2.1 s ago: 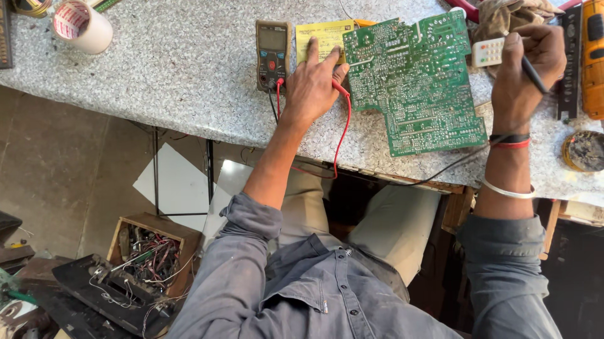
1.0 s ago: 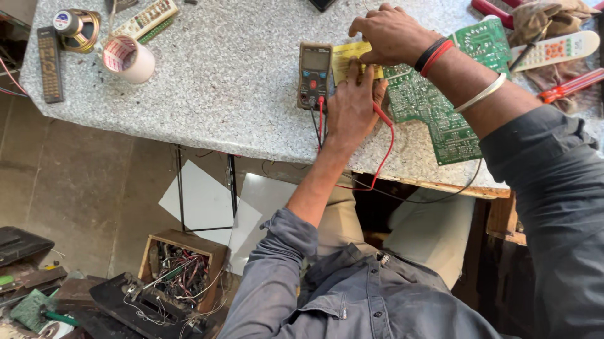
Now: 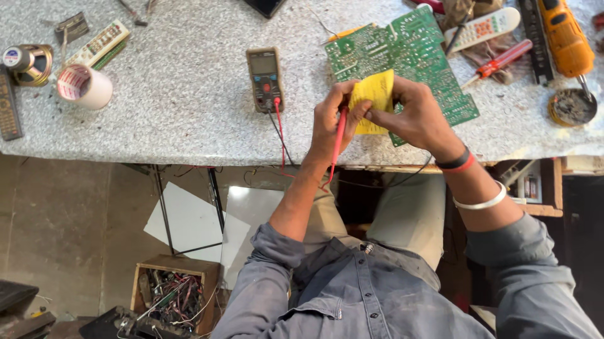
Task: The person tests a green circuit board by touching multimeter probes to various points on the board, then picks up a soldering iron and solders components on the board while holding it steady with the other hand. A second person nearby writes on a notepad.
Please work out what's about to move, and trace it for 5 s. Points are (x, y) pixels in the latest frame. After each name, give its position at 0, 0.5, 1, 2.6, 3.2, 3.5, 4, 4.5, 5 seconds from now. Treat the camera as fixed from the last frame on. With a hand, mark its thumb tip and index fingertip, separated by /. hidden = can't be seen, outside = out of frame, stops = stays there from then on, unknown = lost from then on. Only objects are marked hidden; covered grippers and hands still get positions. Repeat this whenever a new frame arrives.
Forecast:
yellow paper slip: (373, 100) (509, 135) (585, 236) hidden hidden hidden hidden hidden hidden
red multimeter probe: (340, 134) (354, 124) (389, 132) (386, 125) (390, 136) (392, 138) (392, 143) (387, 147) (372, 144)
left hand: (370, 101)/(361, 80) (385, 91)/(385, 66) (433, 109)/(428, 76) (431, 109)/(420, 77) (434, 115)/(424, 88) (436, 116)/(428, 88) (431, 125)/(434, 89) (413, 126)/(424, 88) (403, 120)/(402, 89)
right hand: (368, 113)/(368, 96) (509, 136)/(509, 129) (585, 239)/(578, 234) unknown

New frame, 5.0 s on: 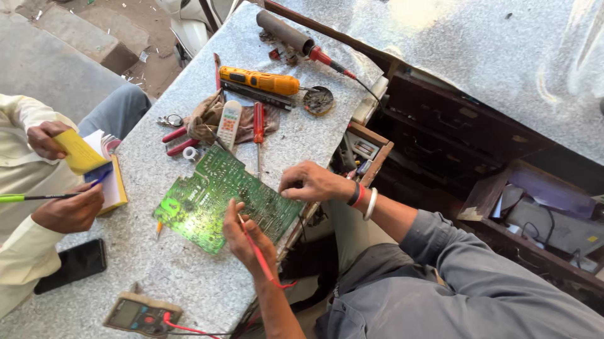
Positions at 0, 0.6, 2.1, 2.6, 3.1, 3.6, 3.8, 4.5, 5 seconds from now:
red multimeter probe: (258, 252) (251, 255) (253, 256) (269, 245) (268, 258) (256, 250) (248, 260) (233, 266) (234, 261)
black multimeter probe: (224, 146) (224, 146) (255, 157) (270, 195) (252, 258) (274, 197) (275, 207) (289, 199) (296, 200)
green circuit board: (226, 200) (226, 200) (226, 200) (227, 197) (223, 197) (230, 201) (229, 195) (244, 201) (244, 206)
left hand: (250, 221)/(233, 199) (243, 234)/(228, 199) (245, 233)/(239, 198) (267, 214)/(235, 194) (259, 225)/(253, 206) (247, 230)/(225, 214) (228, 227)/(227, 228) (236, 230)/(232, 228) (245, 223)/(242, 230)
right hand: (285, 196)/(284, 192) (258, 174)/(252, 163) (266, 157)/(276, 159) (294, 217)/(283, 227) (253, 244)/(234, 240) (254, 209)/(252, 198) (252, 214)/(251, 203) (269, 195)/(264, 196) (278, 204)/(274, 204)

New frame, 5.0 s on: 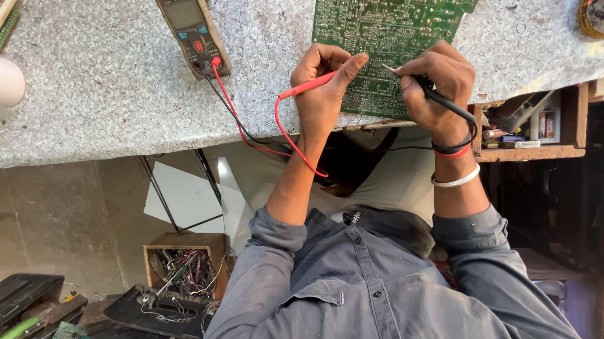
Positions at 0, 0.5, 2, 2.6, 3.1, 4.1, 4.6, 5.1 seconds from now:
red multimeter probe: (313, 84) (317, 104) (314, 91) stops
black multimeter probe: (436, 96) (428, 95) (433, 95) (431, 95) (423, 90) stops
left hand: (364, 59)/(349, 63) (362, 75)/(348, 81) (339, 67)/(341, 56) stops
right hand: (406, 79)/(405, 74) (398, 86)/(395, 79) (402, 86)/(398, 76) (401, 86)/(397, 76) (393, 73)/(401, 57) (395, 72)/(393, 60) stops

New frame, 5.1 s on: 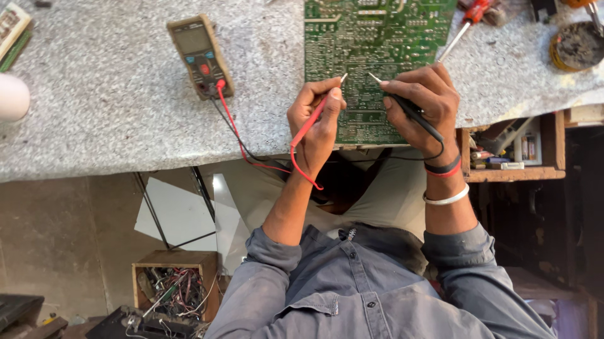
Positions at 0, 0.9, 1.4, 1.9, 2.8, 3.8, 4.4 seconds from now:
red multimeter probe: (314, 116) (318, 119) (315, 120) (313, 120) (306, 117) (294, 115) (304, 120)
black multimeter probe: (412, 111) (410, 111) (411, 107) (395, 108) (392, 110) (389, 111) (395, 112)
left hand: (338, 92)/(338, 83) (341, 93)/(342, 83) (339, 93)/(339, 85) (336, 95)/(336, 86) (324, 94)/(325, 86) (315, 91)/(314, 84) (326, 94)/(325, 86)
right hand: (386, 97)/(386, 84) (387, 95)/(393, 83) (385, 92)/(391, 81) (374, 103)/(377, 82) (370, 104)/(373, 82) (368, 104)/(369, 82) (370, 104)/(375, 82)

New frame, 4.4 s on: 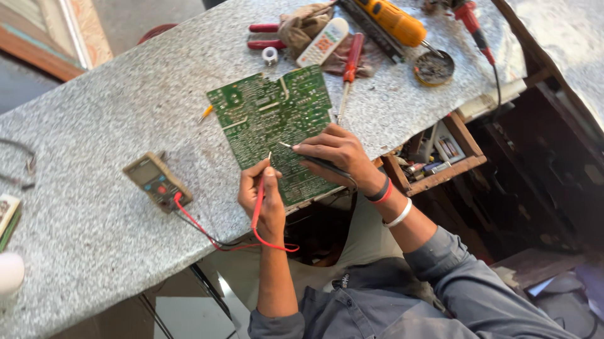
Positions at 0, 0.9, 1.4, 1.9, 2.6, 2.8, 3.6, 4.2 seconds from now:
red multimeter probe: (260, 196) (271, 187) (272, 182) (272, 183) (259, 189) (260, 187) (257, 194) (255, 193)
black multimeter probe: (323, 164) (326, 155) (326, 156) (320, 155) (315, 158) stops
left hand: (269, 169)/(267, 163) (280, 160)/(279, 151) (280, 160)/(280, 151) (279, 155)/(278, 149) (261, 155)/(264, 153) (262, 152)/(264, 149) (257, 153)/(262, 150) (256, 152)/(259, 148)
right hand: (302, 165)/(296, 149) (310, 156)/(302, 142) (310, 155)/(303, 140) (305, 155)/(297, 141) (300, 159)/(294, 145) (296, 157)/(292, 146) (288, 161)/(282, 149) (293, 161)/(288, 148)

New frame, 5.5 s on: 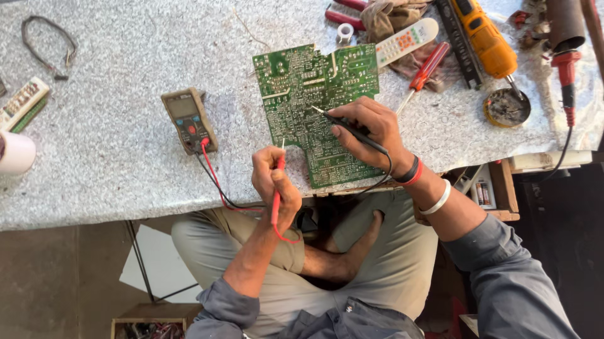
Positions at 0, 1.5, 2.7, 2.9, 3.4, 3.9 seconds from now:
red multimeter probe: (277, 188) (260, 138) (283, 146) (289, 148) stops
black multimeter probe: (354, 131) (345, 136) (378, 142) (386, 136) (377, 144) (339, 125)
green circuit board: (323, 108) (309, 106) (334, 117) stops
left hand: (279, 170)/(282, 149) (279, 123)/(275, 120) (305, 131)/(302, 127) (311, 135)/(306, 131) (312, 135)/(306, 131) (311, 137)/(312, 123)
right hand: (335, 129)/(334, 114) (334, 135)/(332, 119) (352, 134)/(355, 122) (361, 125)/(363, 115) (354, 133)/(358, 123) (343, 146)/(333, 120)

